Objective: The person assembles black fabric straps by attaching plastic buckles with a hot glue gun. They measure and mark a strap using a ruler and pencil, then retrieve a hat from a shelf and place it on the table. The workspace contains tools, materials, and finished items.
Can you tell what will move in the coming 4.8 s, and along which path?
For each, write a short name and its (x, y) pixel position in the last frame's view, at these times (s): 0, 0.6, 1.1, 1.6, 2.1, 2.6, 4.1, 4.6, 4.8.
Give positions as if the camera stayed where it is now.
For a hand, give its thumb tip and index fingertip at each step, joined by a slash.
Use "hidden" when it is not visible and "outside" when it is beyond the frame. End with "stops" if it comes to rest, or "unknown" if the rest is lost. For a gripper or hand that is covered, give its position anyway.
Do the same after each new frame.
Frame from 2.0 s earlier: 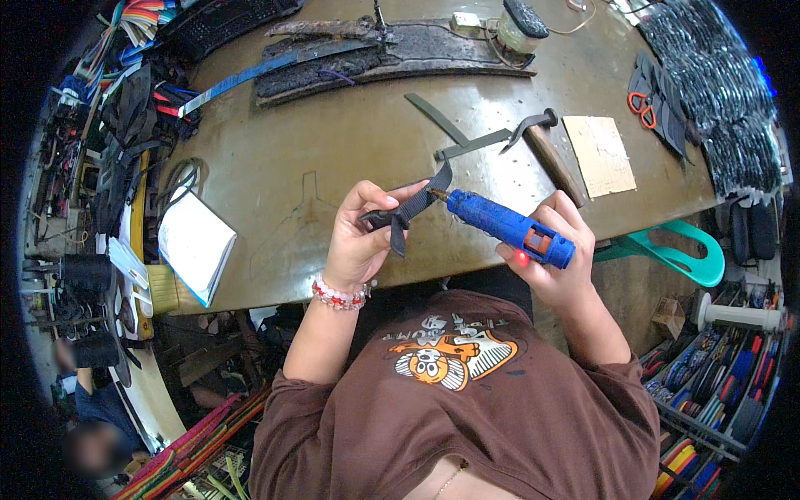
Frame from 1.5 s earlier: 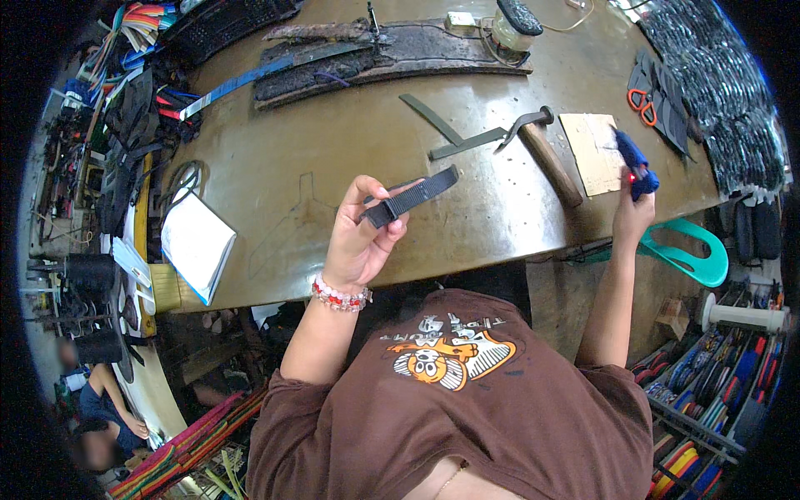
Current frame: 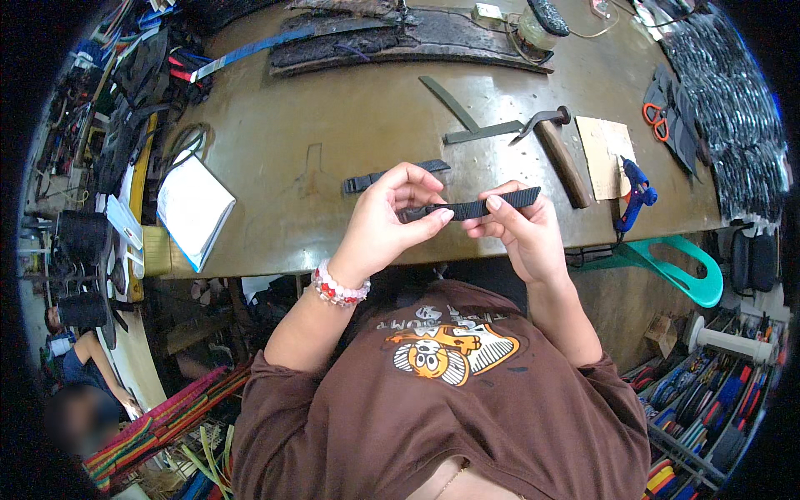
wooden-handled hammer: (559, 154) (559, 154) (506, 199) (480, 206) (557, 118) (562, 128) stops
black strap with buckle: (471, 209) (438, 212) (419, 199) (415, 202) (324, 129) (417, 189) (422, 187) (369, 165) (372, 158)
black strap with buckle: (390, 175) (390, 175) (390, 175) (390, 175) (307, 121) (324, 134) stops
olive green webbing strip: (450, 104) (450, 104) (450, 104) (450, 104) (450, 104) (450, 104) (461, 108) (540, 101) (537, 111)
olive green webbing strip: (484, 131) (484, 131) (484, 131) (484, 131) (484, 131) (484, 131) (484, 131) (498, 133) (500, 146)
left hand: (448, 220)/(436, 189) (424, 217)/(414, 208) (403, 221)/(398, 215) (402, 218)/(398, 207) (302, 150)/(304, 138) (386, 211)/(381, 191) (489, 208)/(489, 187) (393, 182)/(409, 163) (472, 169)/(472, 123)
right hand: (494, 198)/(483, 197) (483, 192)/(496, 172) (508, 233)/(512, 186) (502, 234)/(497, 196) (536, 124)/(533, 109) (489, 127)/(493, 110) (475, 122)/(481, 118) (508, 112)/(512, 111) (509, 119)/(513, 120)

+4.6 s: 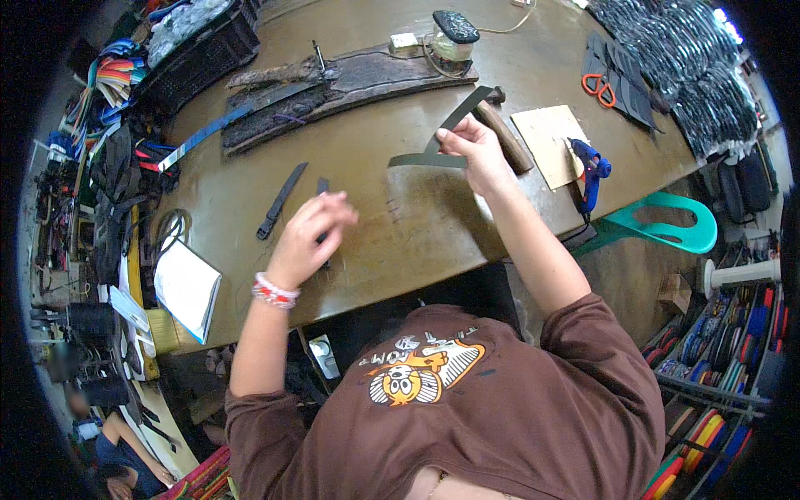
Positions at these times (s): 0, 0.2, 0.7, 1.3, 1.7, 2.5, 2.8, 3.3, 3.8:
blue hot glue gun: (591, 169) (591, 169) (591, 169) (553, 139) (481, 225) (614, 136) (510, 220) (487, 219) (575, 147)
olive green webbing strip: (458, 116) (452, 129) (426, 163) (361, 207) (382, 210) (396, 235) (402, 243) (395, 250) (401, 264)
olive green webbing strip: (428, 160) (429, 173) (399, 176) stops
left hand: (348, 231)/(356, 210) (418, 199)/(407, 156) (408, 186)/(413, 189) (351, 221)/(354, 208) (388, 220)/(393, 219) (403, 218)/(406, 212) (415, 212)/(419, 205) (412, 217)/(417, 211) (415, 236)/(418, 229)
right hand: (439, 134)/(444, 132) (438, 142)/(443, 141) (539, 197)/(547, 199) (554, 164)/(570, 154) (476, 241)/(497, 220) (597, 142)/(611, 140) (517, 233)/(531, 213) (491, 237)/(512, 216) (568, 165)/(577, 162)

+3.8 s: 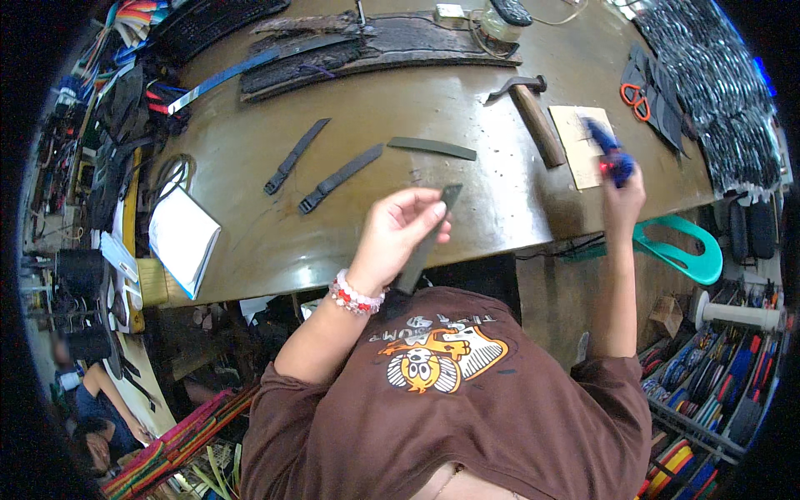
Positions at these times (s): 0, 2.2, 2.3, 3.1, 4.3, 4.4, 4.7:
blue hot glue gun: (610, 152) (622, 169) (622, 169) (622, 169) (622, 169) (622, 169) (617, 165)
wooden-handled hammer: (536, 121) (536, 121) (536, 121) (459, 205) (524, 116) stops
black strap with buckle: (341, 176) (336, 244) (336, 245) (381, 220) (316, 192) stops
olive green webbing strip: (426, 240) (405, 206) (406, 207) (386, 217) (322, 187) stops
olive green webbing strip: (432, 146) (432, 146) (432, 146) (432, 146) (453, 192) (449, 190) (449, 210)
left hand: (439, 211)/(442, 204) (404, 219)/(400, 213) (395, 223)/(393, 215) (376, 232)/(375, 227) (442, 172)/(444, 185) (446, 173)/(451, 184) (439, 191)/(455, 196)
right hand: (599, 169)/(607, 167) (436, 216)/(419, 202) (436, 214)/(419, 203) (462, 226)/(454, 183) (457, 213)/(467, 215) (452, 223)/(463, 220) (605, 169)/(624, 171)

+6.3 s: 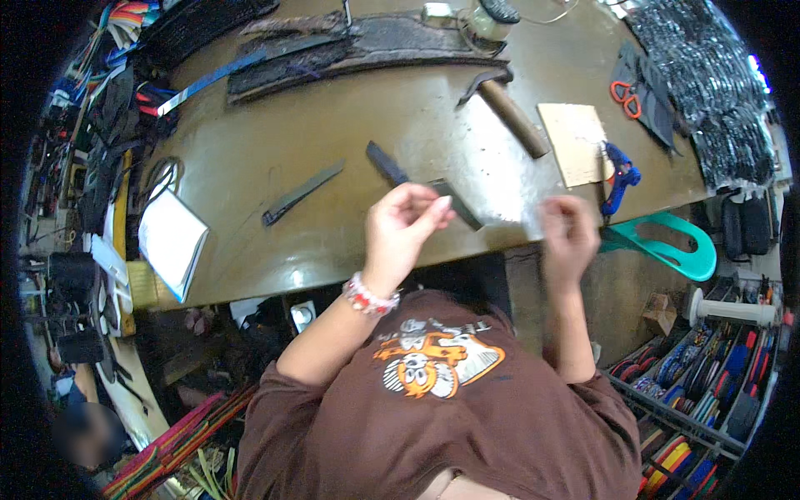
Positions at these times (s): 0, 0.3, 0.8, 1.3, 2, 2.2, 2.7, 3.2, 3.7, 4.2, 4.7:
wooden-handled hammer: (511, 114) (511, 114) (511, 114) (511, 114) (511, 111) (530, 131) (471, 181) (519, 136) (516, 138) (515, 126) (515, 126)
black strap with buckle: (301, 194) (301, 194) (301, 194) (301, 194) (301, 194) (301, 194) (301, 194) (298, 185) (198, 118) stops
black strap with buckle: (396, 175) (396, 175) (407, 203) (417, 202) (427, 196) (425, 183) (424, 204) (302, 193) (200, 121) (213, 125) (213, 125)
olive green webbing strip: (308, 189) (308, 189) (308, 189) (308, 189) (308, 189) (308, 189) (308, 189) (303, 181) (200, 114) stops
olive green webbing strip: (452, 203) (487, 200) (412, 195) (408, 201) (424, 194) (421, 174) (426, 197) (306, 189) (201, 117) (216, 119) (216, 119)
left hand: (443, 203)/(439, 200) (425, 204)/(430, 186) (456, 260)/(433, 219) (383, 240)/(379, 212) (420, 194)/(407, 181) (441, 210)/(426, 192) (420, 236)/(421, 213) (292, 200)/(294, 186) (204, 126)/(199, 125) (173, 163)/(162, 157) (142, 254)/(129, 258)
right hand: (552, 207)/(563, 199) (484, 188)/(484, 179) (418, 194)/(416, 187) (410, 197)/(410, 191) (510, 121)/(515, 91) (527, 149)/(531, 114) (469, 210)/(469, 167) (527, 157)/(521, 123) (529, 160)/(520, 128) (529, 153)/(522, 125) (445, 178)/(432, 126)

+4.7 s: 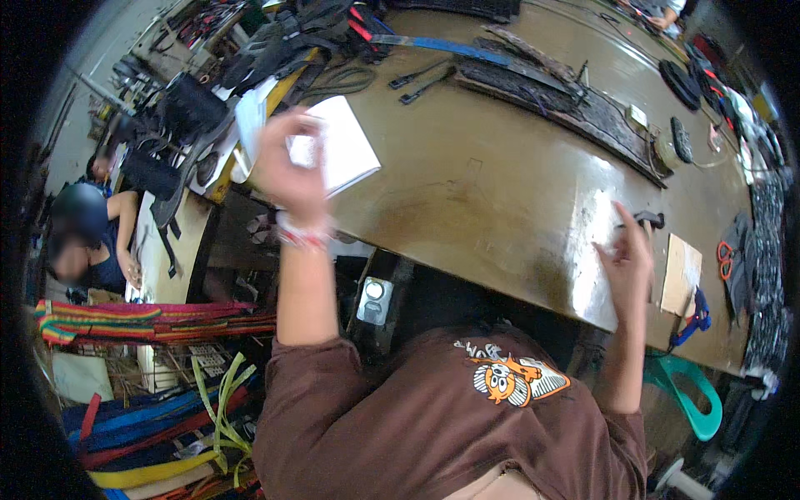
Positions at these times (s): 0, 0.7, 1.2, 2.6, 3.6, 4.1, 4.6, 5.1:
blue-covered notebook: (335, 147) (387, 188) (583, 258) (576, 254) (575, 249) (575, 231) (558, 266) (604, 314)
blue and white pen: hidden (659, 241) (651, 314) (602, 303) (599, 300) (642, 293) (611, 297) (657, 338)
left hand: (330, 141)/(316, 134) (387, 203)/(360, 178) (555, 271)/(569, 241) (548, 287)/(563, 250) (577, 258)/(575, 230) (537, 226)/(552, 191) (490, 326)/(510, 329) (410, 283)/(413, 260)
right hand: (597, 254)/(612, 211) (652, 236)/(658, 229) (637, 277)/(632, 284) (580, 270)/(583, 287) (599, 278)/(606, 267) (638, 263)/(623, 236) (590, 268)/(597, 258) (641, 307)/(642, 291)

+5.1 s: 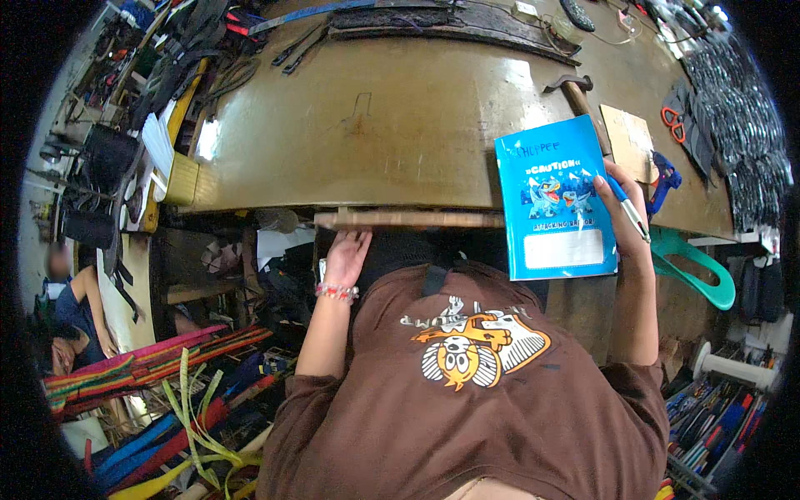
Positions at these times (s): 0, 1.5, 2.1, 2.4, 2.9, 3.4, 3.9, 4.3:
blue-covered notebook: (556, 199) (421, 226) (418, 229) (418, 229) (418, 229) (418, 229) hidden hidden
blue and white pen: (626, 206) (489, 271) (420, 203) (441, 207) (442, 218) hidden hidden hidden
wooden drawer: (419, 220) (431, 266) (431, 266) (431, 266) (431, 266) (422, 269) hidden hidden
left hand: (353, 245)/(350, 222) (430, 271)/(417, 239) (404, 196)/(413, 182) (433, 210)/(443, 187) (428, 210)/(427, 194) (149, 181)/(141, 180) (221, 69)/(217, 55) unknown
right hand: (593, 178)/(589, 165) (464, 270)/(454, 246) (432, 225)/(427, 196) (440, 210)/(430, 204) (447, 220)/(438, 207) (510, 283)/(502, 219) (501, 205)/(497, 186) (500, 209)/(495, 189)

